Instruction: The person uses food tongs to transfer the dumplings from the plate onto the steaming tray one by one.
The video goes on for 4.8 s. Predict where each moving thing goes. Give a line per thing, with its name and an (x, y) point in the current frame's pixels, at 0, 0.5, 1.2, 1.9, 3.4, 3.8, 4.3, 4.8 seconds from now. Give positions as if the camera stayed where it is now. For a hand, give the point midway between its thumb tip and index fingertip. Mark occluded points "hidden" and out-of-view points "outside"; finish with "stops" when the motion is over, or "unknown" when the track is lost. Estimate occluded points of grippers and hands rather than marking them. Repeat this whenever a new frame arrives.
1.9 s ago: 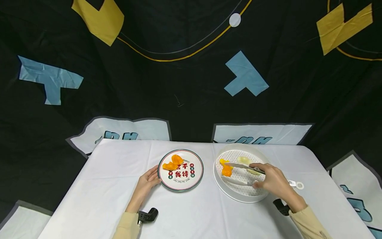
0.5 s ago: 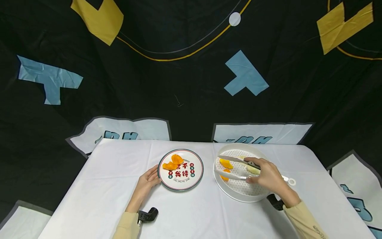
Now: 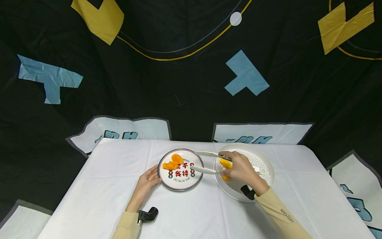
metal food tongs: (222, 165) (206, 161) (200, 160) (201, 159) (231, 160) (245, 162) (269, 174) (283, 182)
orange dumpling: (177, 159) (177, 159) (177, 159) (178, 159) (203, 156) (214, 156) (237, 166) (249, 173)
right hand: (216, 163) (200, 159) (194, 157) (194, 158) (222, 158) (237, 160) (259, 171) (272, 178)

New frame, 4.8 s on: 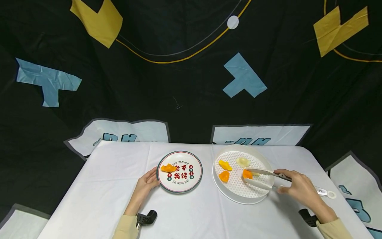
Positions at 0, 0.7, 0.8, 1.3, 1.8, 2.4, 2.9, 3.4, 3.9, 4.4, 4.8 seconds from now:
metal food tongs: (282, 183) (281, 182) (279, 181) (260, 172) (237, 164) (206, 159) (193, 166) (191, 167) (193, 166) (207, 163) (228, 163)
orange dumpling: (169, 169) (169, 169) (169, 169) (169, 169) (169, 169) (169, 169) (169, 169) (169, 169) (170, 167) (182, 162) (200, 160)
right hand: (270, 180) (269, 179) (267, 178) (249, 170) (227, 162) (199, 157) (188, 164) (186, 165) (187, 164) (201, 162) (220, 162)

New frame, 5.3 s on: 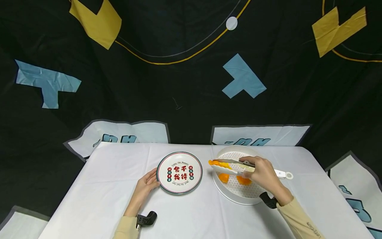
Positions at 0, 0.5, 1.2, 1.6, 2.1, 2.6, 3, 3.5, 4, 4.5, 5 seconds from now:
metal food tongs: (245, 168) (260, 176) (273, 190) (275, 190) (274, 190) (272, 185) (264, 181) (247, 179) (230, 180) (216, 181) (210, 181)
orange dumpling: (215, 163) (227, 170) (238, 182) (240, 184) (237, 189) stops
right hand: (237, 167) (249, 174) (261, 187) (263, 189) (262, 189) (260, 183) (253, 176) (237, 174) (221, 177) (209, 177) (204, 177)

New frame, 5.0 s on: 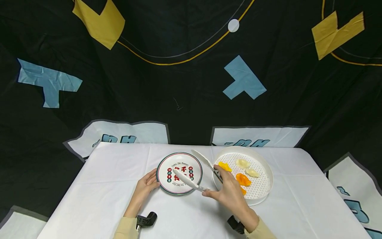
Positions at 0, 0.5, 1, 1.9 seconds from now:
metal food tongs: (210, 182) (206, 187) (206, 194) (206, 198)
right hand: (204, 178) (201, 184) (200, 191) (201, 196)

